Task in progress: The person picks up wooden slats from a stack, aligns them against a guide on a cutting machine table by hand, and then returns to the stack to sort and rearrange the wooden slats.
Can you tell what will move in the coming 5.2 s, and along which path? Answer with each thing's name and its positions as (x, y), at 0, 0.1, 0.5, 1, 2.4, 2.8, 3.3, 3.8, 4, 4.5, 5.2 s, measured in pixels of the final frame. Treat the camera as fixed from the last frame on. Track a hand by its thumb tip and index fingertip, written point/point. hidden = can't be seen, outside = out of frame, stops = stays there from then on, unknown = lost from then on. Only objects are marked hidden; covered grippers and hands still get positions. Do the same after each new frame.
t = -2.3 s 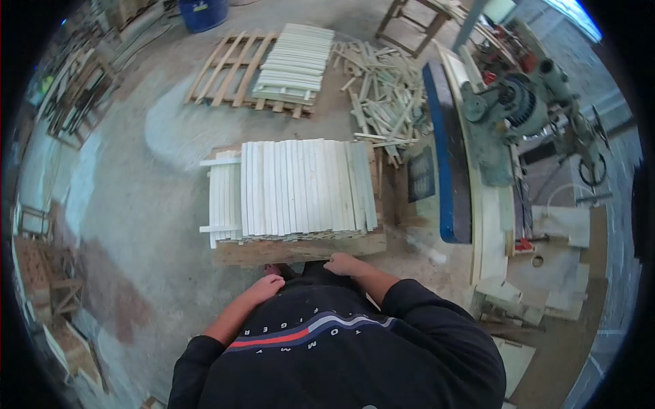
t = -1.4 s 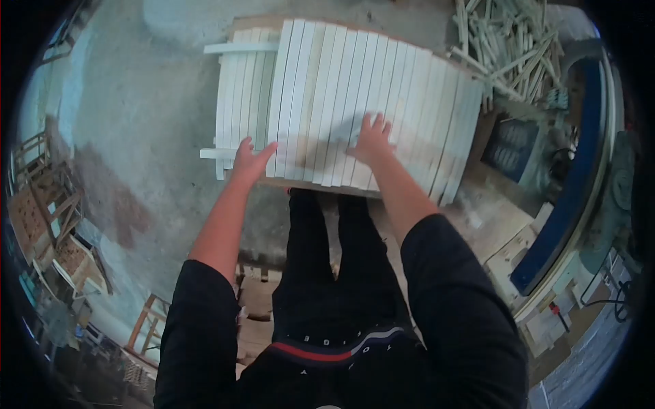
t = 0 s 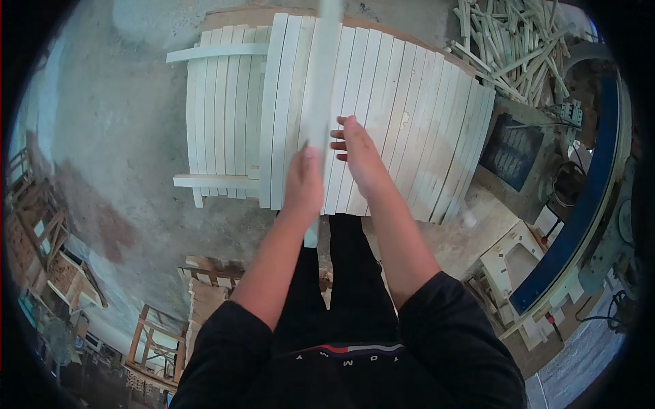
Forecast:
pale wooden slat: (322, 102) (346, 107) (356, 123) (355, 120) (363, 136) (367, 144) stops
pale wooden slat: (270, 107) (270, 107) (267, 110) (238, 108) (337, 134) (347, 143) stops
pale wooden slat: (283, 107) (283, 107) (283, 107) (283, 107) (283, 107) (268, 121) (271, 121) (274, 121) (275, 122) (277, 122) (253, 133)
left hand: (311, 144)/(314, 140) (328, 147)/(330, 140) (262, 117)/(248, 118) (253, 118)/(246, 132) (334, 167)/(315, 154) (275, 126)/(264, 129) (271, 124)/(267, 129) (279, 129)/(269, 130) (276, 129)/(265, 124) (274, 123)/(269, 112) (247, 134)/(259, 141)
right hand: (349, 116)/(335, 125) (342, 111)/(330, 126) (360, 117)/(351, 133) (360, 113)/(348, 130) (333, 147)/(328, 147) (346, 145)/(343, 144) stops

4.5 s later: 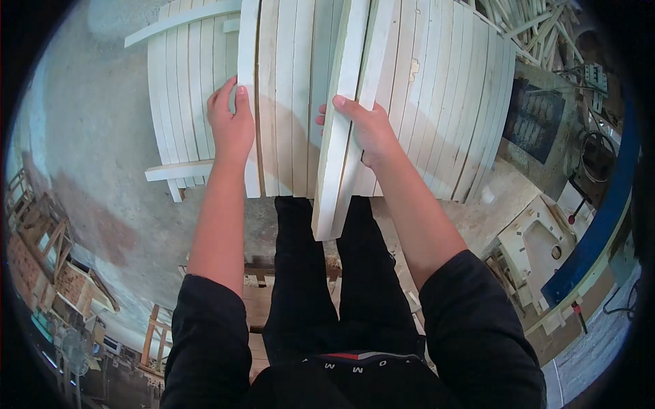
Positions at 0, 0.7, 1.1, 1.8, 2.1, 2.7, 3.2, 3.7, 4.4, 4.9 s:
pale wooden slat: (366, 98) (365, 100) (354, 109) (356, 111) (351, 117) (340, 131) (344, 120) stops
pale wooden slat: (342, 100) (341, 104) hidden hidden hidden (346, 131) (353, 119) stops
pale wooden slat: (248, 87) (213, 102) (347, 118) (353, 114) (356, 124) (367, 126) (369, 115) stops
pale wooden slat: hidden (256, 86) (256, 86) (256, 86) (256, 86) (247, 89) (246, 93) (225, 93) (195, 93) (227, 87)
pale wooden slat: hidden (274, 89) (274, 89) (274, 89) (274, 89) (274, 89) (259, 94) (229, 101) (229, 101) (238, 85)
left hand: (242, 87)/(237, 77) (198, 102)/(223, 111) (322, 122)/(324, 128) (340, 126)/(329, 118) (344, 129)/(333, 116) (265, 103)/(252, 106) (257, 109)/(250, 105) (231, 111)/(217, 110) (198, 97)/(200, 101) (245, 95)/(229, 94)
right hand: (334, 99)/(333, 101) (335, 100)/(333, 102) (350, 89)/(339, 103) (345, 106)/(340, 96) (345, 111)/(339, 98) (360, 112)/(346, 101) (365, 111)/(347, 103) stops

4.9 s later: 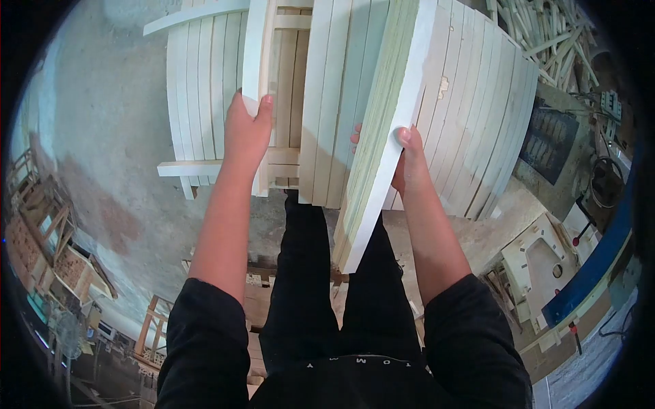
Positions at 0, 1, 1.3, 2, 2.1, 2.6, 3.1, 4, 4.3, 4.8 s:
pale wooden slat: (399, 133) hidden hidden (405, 99) (401, 103) (397, 102) (392, 107) (401, 125) (405, 132) (503, 235)
pale wooden slat: (253, 87) (412, 126) (420, 128) (424, 132) (420, 130) (417, 129) (416, 130) (408, 126) (416, 135) (556, 286)
pale wooden slat: (266, 87) (410, 127) (415, 129) (412, 132) (412, 132) (410, 135) hidden hidden hidden (497, 266)
left hand: (272, 97)/(254, 94) (380, 219)/(361, 196) (389, 214)/(356, 181) (393, 215)/(361, 183) (394, 215)/(359, 182) (393, 216)/(358, 183) (389, 210)/(361, 183) (383, 193)/(339, 149) (401, 204)/(360, 152) (439, 353)/(411, 253)
right hand: (400, 128)/(377, 113) (379, 120)/(368, 112) (401, 113)/(369, 112) (412, 119)/(370, 112) (422, 121)/(372, 108) (383, 118)/(374, 106) (414, 114)/(374, 106) (423, 119)/(380, 115) (426, 139)/(385, 116) (532, 270)/(451, 222)

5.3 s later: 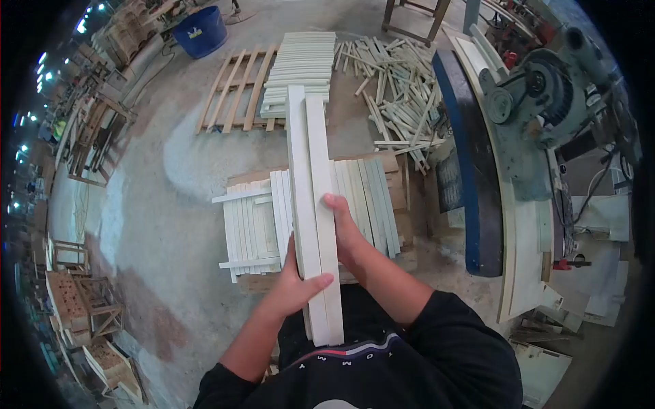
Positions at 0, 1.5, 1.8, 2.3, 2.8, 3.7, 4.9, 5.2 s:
pale wooden slat: (322, 210) (519, 326) (516, 313) (515, 296) (510, 278) (515, 263) (534, 287) (530, 291)
pale wooden slat: (303, 204) (513, 330) (512, 316) (511, 298) (505, 283) (505, 264) (507, 272) (507, 273)
pale wooden slat: (292, 210) hidden hidden hidden hidden (495, 264) (512, 271) (512, 271)
left hand: (330, 275)/(306, 227) (502, 348)/(497, 324) (509, 325)/(501, 313) (505, 304)/(499, 303) (501, 294)/(496, 292) (507, 282)/(498, 281) (509, 278)/(499, 274) (510, 277)/(499, 273)
right hand: (326, 191)/(298, 205) (483, 379)/(481, 351) (496, 355)/(486, 337) (498, 333)/(485, 326) (495, 328)/(491, 319) (501, 316)/(506, 307) (526, 337)/(521, 331) (519, 335)/(514, 331)

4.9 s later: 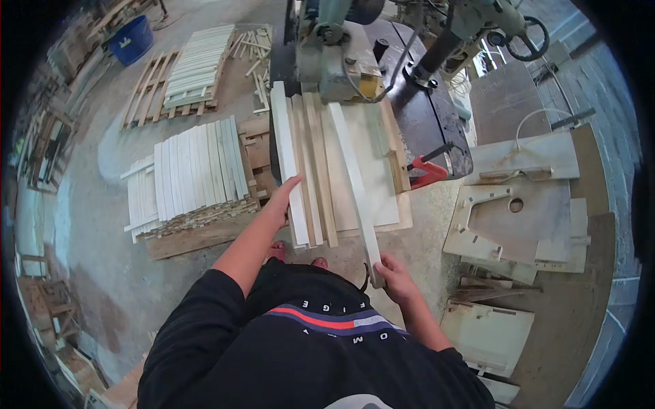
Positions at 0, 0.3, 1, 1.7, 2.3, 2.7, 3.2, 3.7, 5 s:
pale wooden slat: (319, 172) (319, 172) (319, 172) (319, 172) (319, 172) (319, 172) (319, 172) (321, 170) (386, 232)
pale wooden slat: (356, 189) (373, 205) (378, 172) (381, 171) (383, 162) (379, 154) (384, 137) (384, 137) hidden
left hand: (300, 175)/(306, 182) (295, 173)/(303, 180) (263, 163)/(268, 176) (379, 177)/(374, 155) (379, 152)/(370, 136) (378, 136)/(368, 124) (349, 147)/(352, 136) (256, 183)/(258, 177) (375, 227)/(367, 207)
right hand: (375, 263)/(368, 257) (378, 267)/(373, 263) (383, 226)/(383, 229) (377, 229)/(387, 229) (381, 215)/(392, 209) (374, 211)/(387, 199) (338, 232)/(344, 233) (334, 239)/(329, 249) (388, 311)/(396, 308)

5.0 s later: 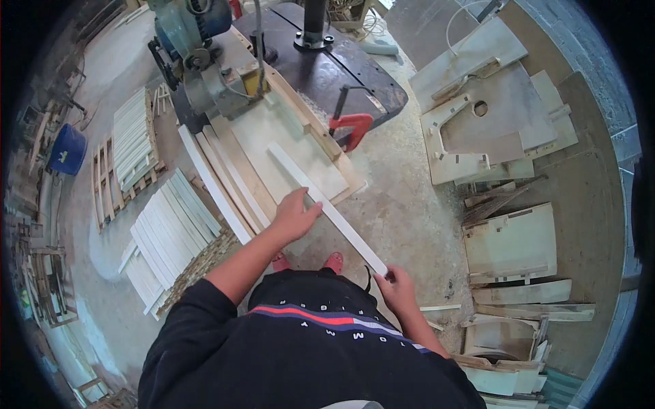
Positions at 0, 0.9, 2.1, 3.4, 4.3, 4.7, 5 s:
pale wooden slat: (235, 179) (235, 179) (235, 179) (233, 193) (289, 185) (313, 197) (310, 187)
pale wooden slat: (325, 207) (317, 157) (278, 117) (278, 117) hidden hidden hidden
left hand: (319, 206)/(305, 191) (310, 138)/(300, 138) (252, 122)/(254, 121) (220, 206)/(215, 202) (303, 200)/(303, 198) (317, 209)/(320, 216) (308, 185)/(311, 187)
right hand: (377, 277)/(385, 270) (348, 228)/(356, 212) (307, 219)/(313, 197) (276, 241)/(280, 247) (357, 259)/(353, 257) (363, 263)/(357, 263) (363, 250)/(361, 248)

